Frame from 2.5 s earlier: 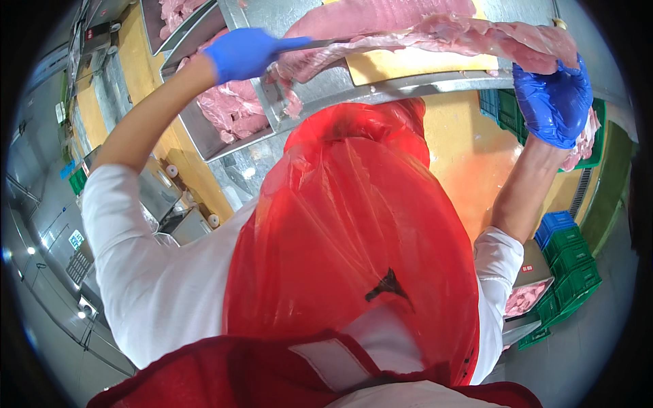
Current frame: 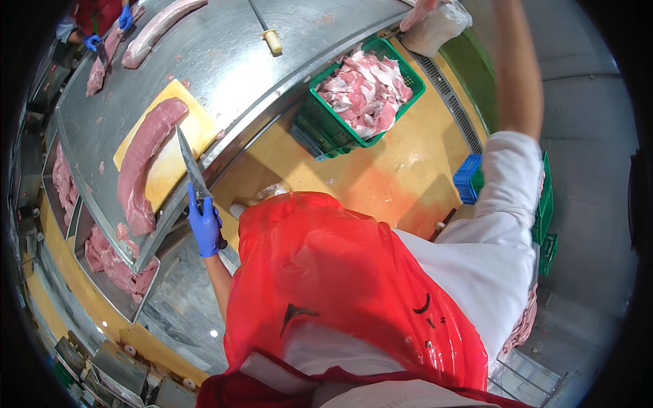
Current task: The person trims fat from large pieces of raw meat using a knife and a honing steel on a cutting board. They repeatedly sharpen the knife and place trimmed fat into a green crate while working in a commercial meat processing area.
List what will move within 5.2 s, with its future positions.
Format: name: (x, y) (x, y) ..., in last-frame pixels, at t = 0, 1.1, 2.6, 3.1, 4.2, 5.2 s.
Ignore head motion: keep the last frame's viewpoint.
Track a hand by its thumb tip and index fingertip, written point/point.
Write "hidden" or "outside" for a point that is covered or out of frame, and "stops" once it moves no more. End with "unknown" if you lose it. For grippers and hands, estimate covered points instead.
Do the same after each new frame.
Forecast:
black-handled butcher knife: (194, 173) (147, 189) (187, 254) (176, 286) (124, 230) (226, 76)
honing steel with cream handle: (264, 27) (264, 27) hidden hidden (248, 15) (229, 38)
long pink pork loin: (141, 158) (145, 177) (143, 189) (154, 199) hidden hidden
left hand: (209, 198)/(192, 183) (166, 203)/(157, 203) (203, 251)/(207, 253) (191, 282)/(194, 282) (139, 238)/(136, 238) (216, 92)/(212, 91)
right hand: outside (173, 141)/(147, 125) (125, 181)/(103, 178) (158, 178)/(161, 179) (250, 43)/(255, 33) (248, 73)/(250, 78)

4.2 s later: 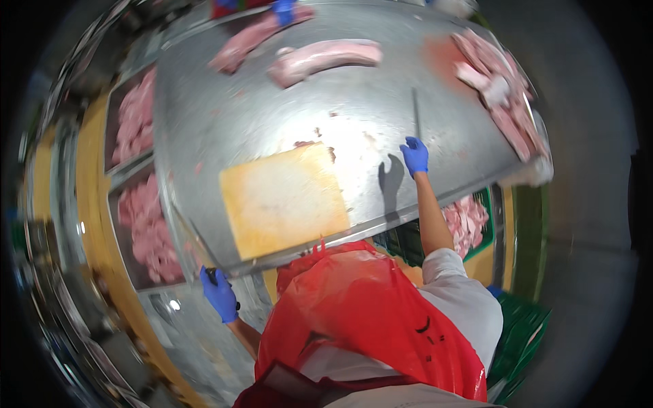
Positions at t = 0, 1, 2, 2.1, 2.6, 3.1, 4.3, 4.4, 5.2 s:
black-handled butcher knife: (201, 251) (373, 178) (199, 284) (198, 281) (340, 251) (211, 213) (272, 236) (270, 241) (275, 257)
honing steel with cream handle: (416, 124) (406, 154) (263, 288) (264, 286) (287, 272) (329, 229) (390, 125) stops
thick pork loin: (513, 133) (513, 133) (513, 133) (513, 133) (513, 133) (513, 133) (513, 133) (513, 133) (496, 152)
left hand: (217, 271)/(211, 266) (358, 188)/(354, 183) (241, 280)/(239, 276) (240, 281)/(239, 278) (292, 256)/(289, 253) (238, 227)/(234, 234) (286, 256)/(280, 268) (285, 263)/(280, 275) (291, 280)/(286, 291)
right hand: (399, 147)/(406, 138) (394, 193)/(393, 198) (320, 296)/(320, 296) (324, 297)/(324, 298) (332, 295)/(336, 296) (350, 264)/(354, 267) (430, 138)/(427, 130) (467, 130)/(469, 121) (480, 157)/(483, 143)

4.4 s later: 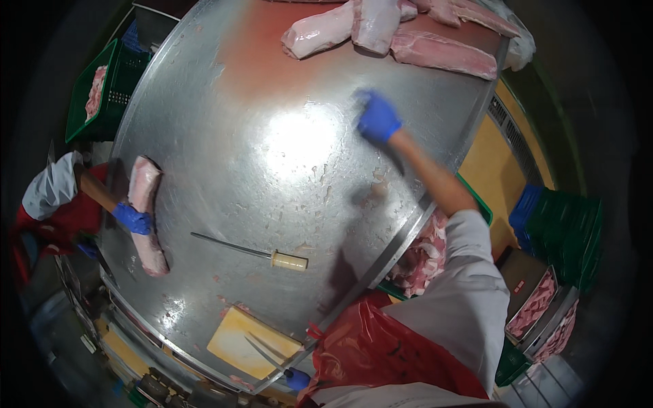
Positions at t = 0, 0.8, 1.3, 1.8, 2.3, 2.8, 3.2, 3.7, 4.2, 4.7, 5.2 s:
black-handled butcher knife: (269, 357) (283, 357) (296, 369) (308, 369) (327, 373) (315, 368) (322, 376) (256, 380) (243, 378) (231, 357) (240, 360)
thick pork loin: (444, 54) (430, 105) (316, 241) (182, 367) (176, 353) (154, 353) (247, 280) (249, 306) (248, 343) (247, 343) (250, 337)
left hand: (287, 366)/(291, 371) (302, 368)/(305, 372) (314, 370)/(320, 371) (319, 366)/(326, 364) (335, 369)/(341, 365) (323, 365)/(330, 362) (331, 373)/(340, 370) (268, 381)/(264, 378) (256, 380)/(252, 377) (241, 362)/(228, 357) (233, 361)/(224, 354)
right hand: (361, 118)/(356, 99) (410, 131)/(402, 104) (307, 216)/(277, 191) outside/(124, 387) outside/(129, 397) outside (351, 264)/(351, 258) (246, 350)/(224, 337) (273, 369)/(254, 367) (269, 355)/(259, 349) (247, 355)/(228, 349)

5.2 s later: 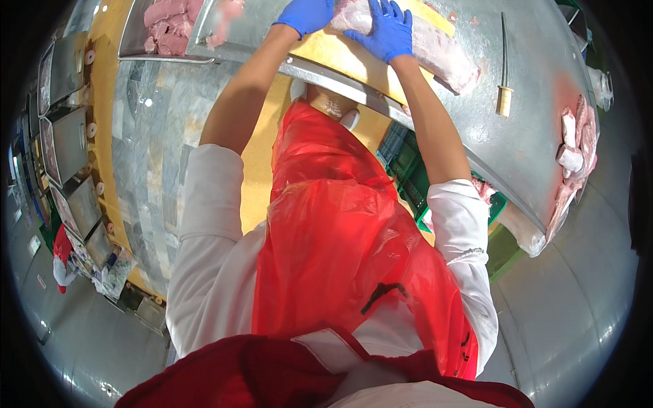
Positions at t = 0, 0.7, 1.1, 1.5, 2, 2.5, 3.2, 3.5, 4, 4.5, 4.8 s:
black-handled butcher knife: (343, 12) (328, 32) (339, 70) (334, 29) (271, 50) (314, 27) (353, 28) (357, 44) (381, 47) (398, 49) (411, 56)
thick pork loin: (416, 41) (426, 45) (426, 46) (425, 44) (416, 41) (418, 45) (426, 53) (421, 50) (406, 50) stops
left hand: (342, 0)/outside (329, 34)/(325, 14) (339, 92)/(330, 68) outside (270, 72)/(265, 52) (309, 47)/(311, 23) (343, 60)/(344, 33) (353, 65)/(352, 40) (379, 70)/(373, 42) (393, 70)/(394, 43) (405, 77)/(405, 52)
right hand: (354, 25)/outside (355, 25)/outside (368, 19)/outside (365, 25)/outside (349, 18)/(358, 5) (374, 15)/(387, 24) (378, 20)/(379, 25) (387, 18)/(387, 22) (404, 5)/(402, 15) (431, 8)/(424, 15) (454, 8)/(445, 13)

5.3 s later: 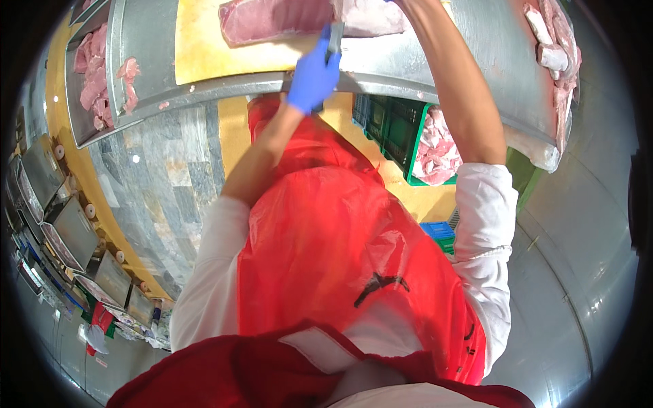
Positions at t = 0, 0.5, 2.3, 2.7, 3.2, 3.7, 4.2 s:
black-handled butcher knife: (336, 39) (357, 43) (430, 26) (454, 134) (389, 97) (352, 80) (354, 50)
wide sheet of pork fat: hidden hidden outside (484, 68) (483, 124) (479, 154) (479, 154)
left hand: (338, 52)/(328, 26) (360, 51)/(352, 25) (435, 51)/(422, 27) (432, 146)/(447, 126) (363, 112)/(378, 89) (328, 102)/(339, 75) (327, 74)/(327, 66)

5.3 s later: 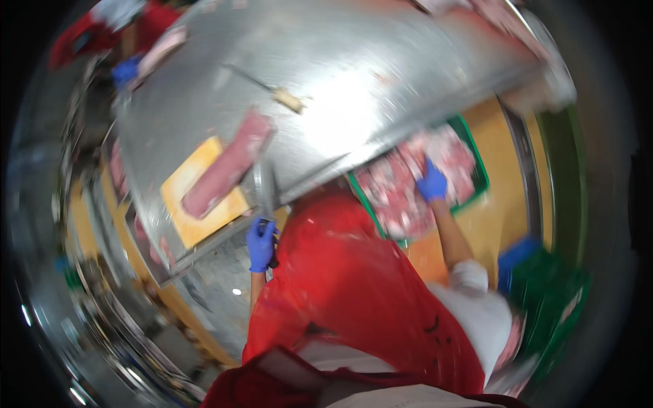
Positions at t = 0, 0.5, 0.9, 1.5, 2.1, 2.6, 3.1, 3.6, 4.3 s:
black-handled butcher knife: (265, 196) (250, 189) (248, 200) (227, 226) (230, 168) (251, 130) (210, 144) (164, 246) (165, 255)
thick pork loin: (231, 165) (231, 165) (231, 165) (231, 165) (231, 165) (231, 165) (231, 170) (209, 165) (128, 194)
left hand: (271, 223)/(270, 218) (260, 219)/(258, 216) (262, 226)/(259, 221) (242, 247)/(237, 242) (220, 187)/(218, 183) (235, 139)/(246, 126) (198, 169)/(201, 155) (174, 261)/(169, 256) (175, 265)/(171, 262)
right hand: (422, 175)/(428, 159) (459, 165)/(467, 156) (429, 167)/(446, 160) (440, 133)/(445, 134) (364, 162)/(366, 170) (318, 213)/(315, 216) (241, 131)/(279, 120) (195, 138)/(197, 123) (132, 174)/(136, 167)

